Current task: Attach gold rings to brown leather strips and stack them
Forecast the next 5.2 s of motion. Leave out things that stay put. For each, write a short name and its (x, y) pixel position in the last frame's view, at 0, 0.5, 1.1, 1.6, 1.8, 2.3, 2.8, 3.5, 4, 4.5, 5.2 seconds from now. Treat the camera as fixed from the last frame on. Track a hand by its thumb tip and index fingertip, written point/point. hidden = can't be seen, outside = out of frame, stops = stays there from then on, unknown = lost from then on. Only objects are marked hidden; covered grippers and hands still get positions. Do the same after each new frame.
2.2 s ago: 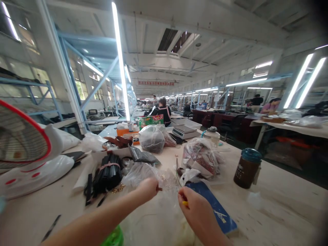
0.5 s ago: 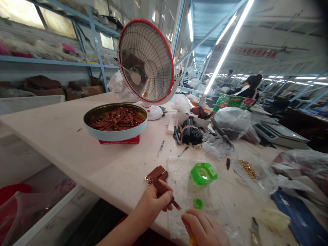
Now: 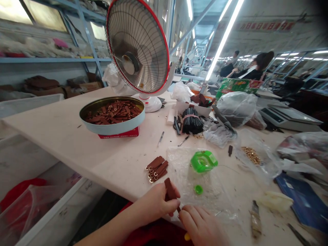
yellow-handled awl: (187, 236) (197, 224) (195, 218) (194, 219) (203, 234) (199, 223) (202, 216) (204, 217) (203, 211) (226, 197) (238, 211)
brown leather strip: (172, 194) (170, 192) (167, 197) (167, 190) (172, 193) (184, 200) (197, 194) (200, 199) (198, 192) (192, 184) (201, 190)
small gold ring: hidden (183, 211) (183, 202) (181, 204) (183, 216) hidden hidden hidden hidden hidden hidden
left hand: (177, 204)/(179, 199) (178, 206)/(179, 197) (179, 201)/(178, 207) (179, 200)/(180, 206) (183, 210)/(183, 217) (183, 220)/(192, 225) (185, 210)/(186, 214) (190, 205)/(186, 210) (189, 203)/(187, 208) (185, 189)/(182, 197) (193, 198)/(190, 205)
right hand: (185, 218)/(180, 220) (184, 213)/(186, 225) (183, 207)/(179, 211) (182, 210)/(180, 215) (187, 219)/(181, 216) (187, 213)/(185, 207) (189, 202)/(184, 201) (191, 201)/(188, 201) (194, 197)/(190, 200) (232, 188)/(220, 190) (252, 199)/(233, 205)

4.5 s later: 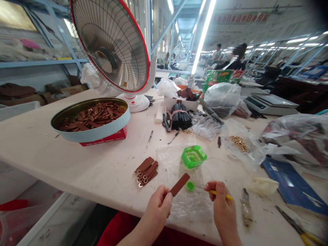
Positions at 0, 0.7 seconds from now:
yellow-handled awl: (215, 193) (224, 210)
brown leather strip: (179, 185) (188, 190)
left hand: (172, 192)/(170, 201) (180, 202)/(177, 210)
right hand: (220, 183)/(209, 186) (237, 195)/(219, 204)

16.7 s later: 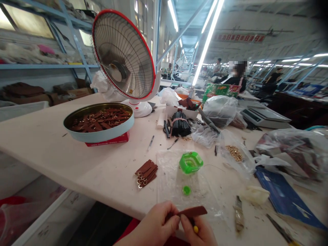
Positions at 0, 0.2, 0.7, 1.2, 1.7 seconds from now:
yellow-handled awl: (195, 228) (204, 214) (208, 193) (210, 197) (214, 210)
brown leather strip: (193, 212) (190, 198) (182, 185) (182, 185) (191, 196)
left hand: (178, 219)/(179, 223) (181, 207)/(179, 211) (177, 193)/(174, 196) (178, 194)/(174, 197) (184, 205)/(180, 208)
right hand: (184, 212)/(180, 216) (204, 199)/(196, 205) (211, 183)/(201, 188) (217, 187)/(205, 191) (223, 196)/(209, 203)

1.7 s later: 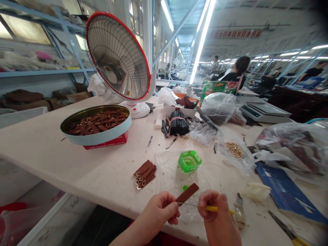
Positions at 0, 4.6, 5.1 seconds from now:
left hand: (180, 205)/(176, 208) (101, 115)/(105, 115) unknown

